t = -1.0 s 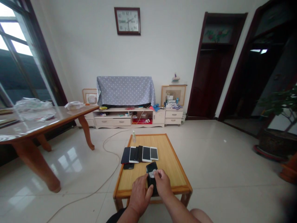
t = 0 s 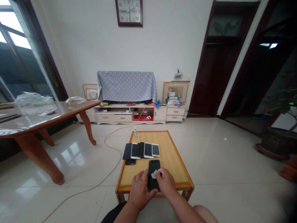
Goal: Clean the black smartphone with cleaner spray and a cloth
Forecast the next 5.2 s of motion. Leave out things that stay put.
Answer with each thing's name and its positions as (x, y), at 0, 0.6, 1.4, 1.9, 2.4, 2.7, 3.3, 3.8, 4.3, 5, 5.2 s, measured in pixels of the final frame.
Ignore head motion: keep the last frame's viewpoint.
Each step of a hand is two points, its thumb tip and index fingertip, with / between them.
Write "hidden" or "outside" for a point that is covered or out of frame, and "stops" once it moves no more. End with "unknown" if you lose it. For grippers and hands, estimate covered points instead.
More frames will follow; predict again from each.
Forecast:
small white cloth: (155, 174) (161, 171) (161, 168) (156, 172) (153, 175) (156, 170) (161, 166) (160, 165) (159, 163) (152, 165) (148, 168)
left hand: (154, 191)/(148, 171) (158, 189)/(148, 168) (159, 189)/(149, 170) (158, 190)/(149, 172) (156, 186)/(148, 172) (157, 184)/(150, 171) (151, 180)/(147, 167) (150, 179)/(144, 169) (148, 179)/(144, 168) (148, 178)/(144, 168) (146, 177)/(144, 168)
right hand: (157, 172)/(157, 175) (164, 168)/(163, 168) (165, 167)/(163, 166) (158, 170)/(158, 170) (156, 179)/(152, 176) (159, 174)/(156, 171) (162, 171)/(161, 167) (160, 170)/(160, 166) (158, 167)/(159, 163) (153, 168)/(151, 164) (149, 169)/(148, 165)

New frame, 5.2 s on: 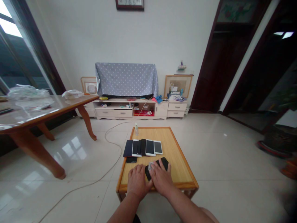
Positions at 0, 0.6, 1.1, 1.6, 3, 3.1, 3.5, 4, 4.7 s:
small white cloth: (151, 167) (151, 167) (151, 171) (154, 174) (146, 169) (147, 172) (146, 170) (146, 170) (154, 162)
right hand: (152, 169)/(151, 164) (152, 172)/(151, 165) (152, 178)/(150, 170) (156, 181)/(152, 173) (146, 175)/(144, 172) (147, 175)/(144, 175) (148, 174)/(144, 172) (147, 176)/(143, 171) (157, 165)/(152, 163)

